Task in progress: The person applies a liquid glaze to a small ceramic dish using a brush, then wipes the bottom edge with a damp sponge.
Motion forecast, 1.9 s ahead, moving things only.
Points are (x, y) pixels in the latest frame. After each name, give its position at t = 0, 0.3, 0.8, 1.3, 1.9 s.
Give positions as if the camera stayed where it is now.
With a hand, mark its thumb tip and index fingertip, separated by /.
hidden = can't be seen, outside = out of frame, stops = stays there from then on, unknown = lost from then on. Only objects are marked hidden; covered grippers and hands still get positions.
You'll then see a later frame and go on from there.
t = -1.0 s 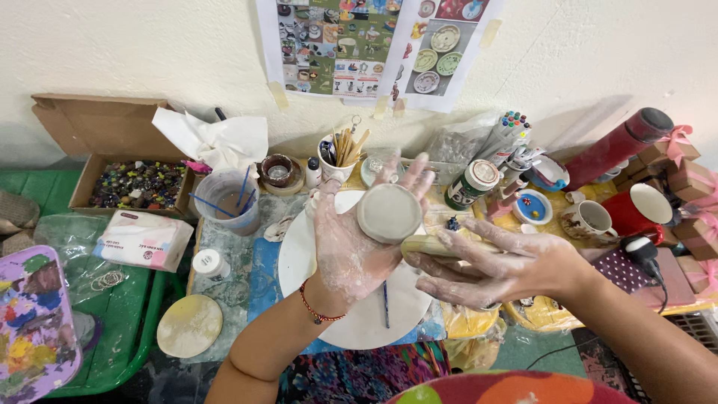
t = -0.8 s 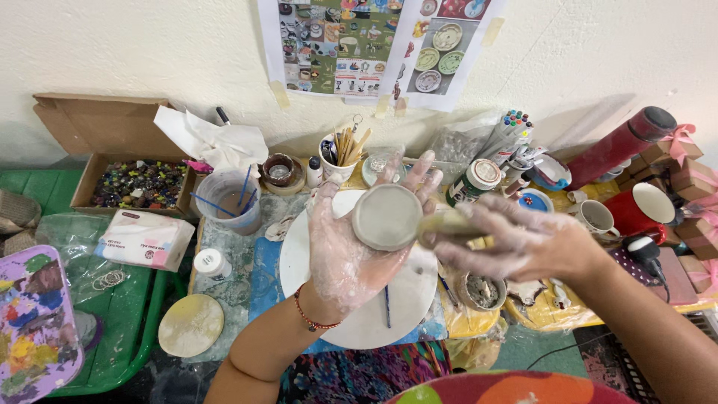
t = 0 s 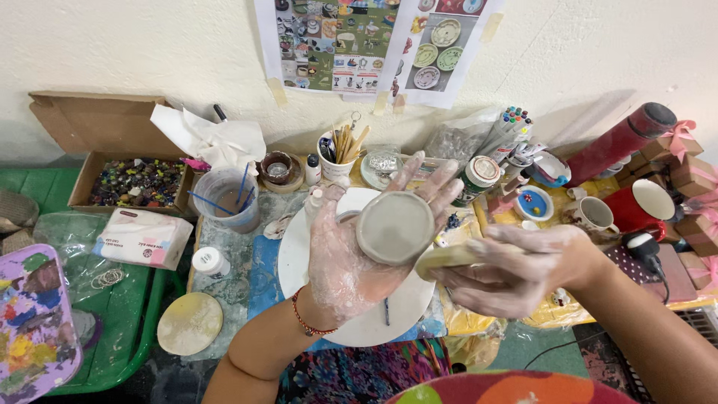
round yellow-green sponge: (460, 261) (481, 202) (487, 189) (477, 200) (475, 202)
right hand: (463, 254)/(456, 291) (472, 229)/(476, 221) (462, 228)/(471, 209) (459, 232)/(467, 221) (469, 233)/(468, 214)

